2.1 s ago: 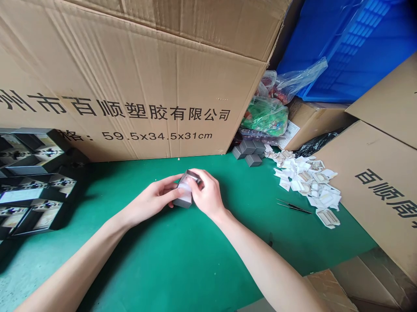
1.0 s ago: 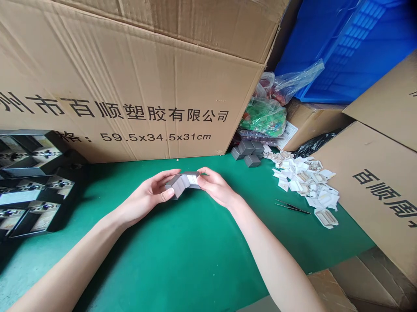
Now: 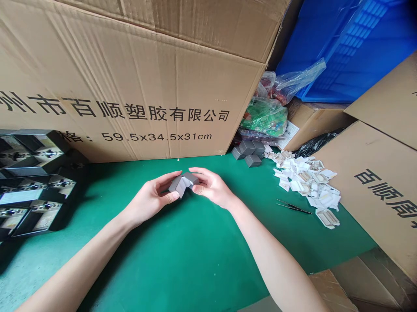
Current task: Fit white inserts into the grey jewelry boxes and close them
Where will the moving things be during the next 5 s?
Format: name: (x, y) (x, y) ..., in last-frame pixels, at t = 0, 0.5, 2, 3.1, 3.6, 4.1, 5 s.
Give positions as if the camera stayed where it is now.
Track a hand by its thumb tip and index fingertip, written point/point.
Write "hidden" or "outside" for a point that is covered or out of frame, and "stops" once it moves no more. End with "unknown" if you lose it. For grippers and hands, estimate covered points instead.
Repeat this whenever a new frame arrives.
grey hinged jewelry box: (184, 183) (184, 184) (224, 164) (240, 154) (238, 157) stops
grey hinged jewelry box: hidden hidden hidden hidden outside outside (45, 246)
left hand: (184, 193)/(183, 172) (187, 194)/(185, 175) (179, 182)/(180, 177) (178, 183)/(181, 179) (178, 184)/(182, 190) (175, 186)/(179, 191) (175, 186)/(179, 191)
right hand: (191, 189)/(189, 171) (183, 197)/(183, 172) (221, 168)/(223, 163) (242, 164)/(246, 156) (234, 164)/(231, 163) outside/(10, 292) unknown

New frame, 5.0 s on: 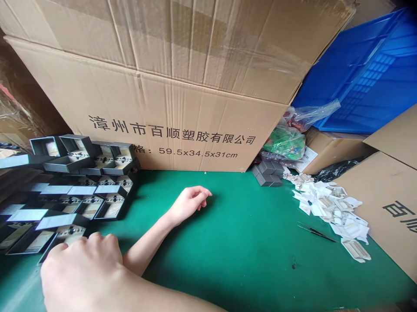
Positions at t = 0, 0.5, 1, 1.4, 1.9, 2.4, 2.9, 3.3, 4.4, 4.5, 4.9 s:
grey hinged jewelry box: (126, 223) (156, 221) (211, 189) (209, 191) stops
left hand: (210, 192)/(211, 198) (209, 191)/(210, 195) (209, 188)/(208, 180) (208, 189)/(208, 182) (209, 189)/(208, 185) stops

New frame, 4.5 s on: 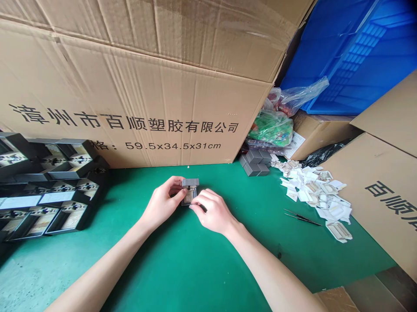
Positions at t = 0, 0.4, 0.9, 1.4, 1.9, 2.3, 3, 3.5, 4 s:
right hand: (192, 205)/(193, 209) (194, 205)/(193, 208) (194, 205)/(194, 207) (194, 204)/(193, 207) (194, 205)/(193, 207) (194, 206)/(196, 206) (206, 192)/(216, 203) (277, 186)/(272, 182) (307, 201)/(305, 197)

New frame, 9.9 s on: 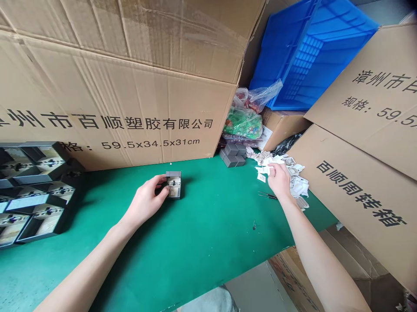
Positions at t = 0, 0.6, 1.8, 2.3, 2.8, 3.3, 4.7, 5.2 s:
white box insert: (270, 171) (184, 181) (173, 180) (171, 181) (170, 181) (176, 188) hidden (174, 185)
left hand: (170, 187)/(169, 178) (166, 188)/(167, 177) (170, 178)/(170, 177) (168, 177)/(172, 176) (169, 180)/(172, 173) (174, 185)/(176, 178) (179, 187)/(179, 185) (173, 183)/(172, 179)
right hand: (272, 169)/(266, 166) (181, 185)/(183, 170) (179, 187)/(169, 181) (176, 191)/(164, 181) (166, 199)/(165, 182) (180, 185)/(176, 181) (181, 185)/(181, 193) (182, 181)/(182, 179)

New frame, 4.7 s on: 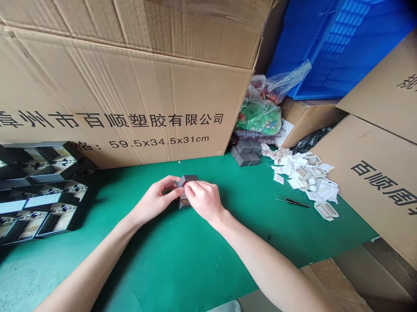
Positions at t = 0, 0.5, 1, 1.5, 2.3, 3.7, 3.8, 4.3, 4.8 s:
grey hinged jewelry box: (186, 191) (182, 186) (182, 191) (184, 193) (185, 194) (179, 194) (177, 193) (182, 195) (183, 195)
white box insert: hidden (181, 186) (182, 190) (183, 194) (185, 198) (179, 197) (178, 195) hidden hidden
left hand: (186, 188)/(186, 185) (180, 183)/(180, 178) (183, 184)/(182, 184) (184, 185)/(184, 187) (179, 191)/(181, 185) (178, 189)/(181, 185) (176, 188)/(179, 184) (177, 191)/(182, 186) (177, 191)/(183, 187)
right hand: (188, 185)/(188, 193) (189, 181)/(190, 179) (186, 185)/(185, 182) (187, 187)/(183, 185) (187, 190)/(183, 178) (184, 195)/(181, 175) (182, 196)/(181, 173) (176, 202)/(178, 173) (177, 200)/(177, 175)

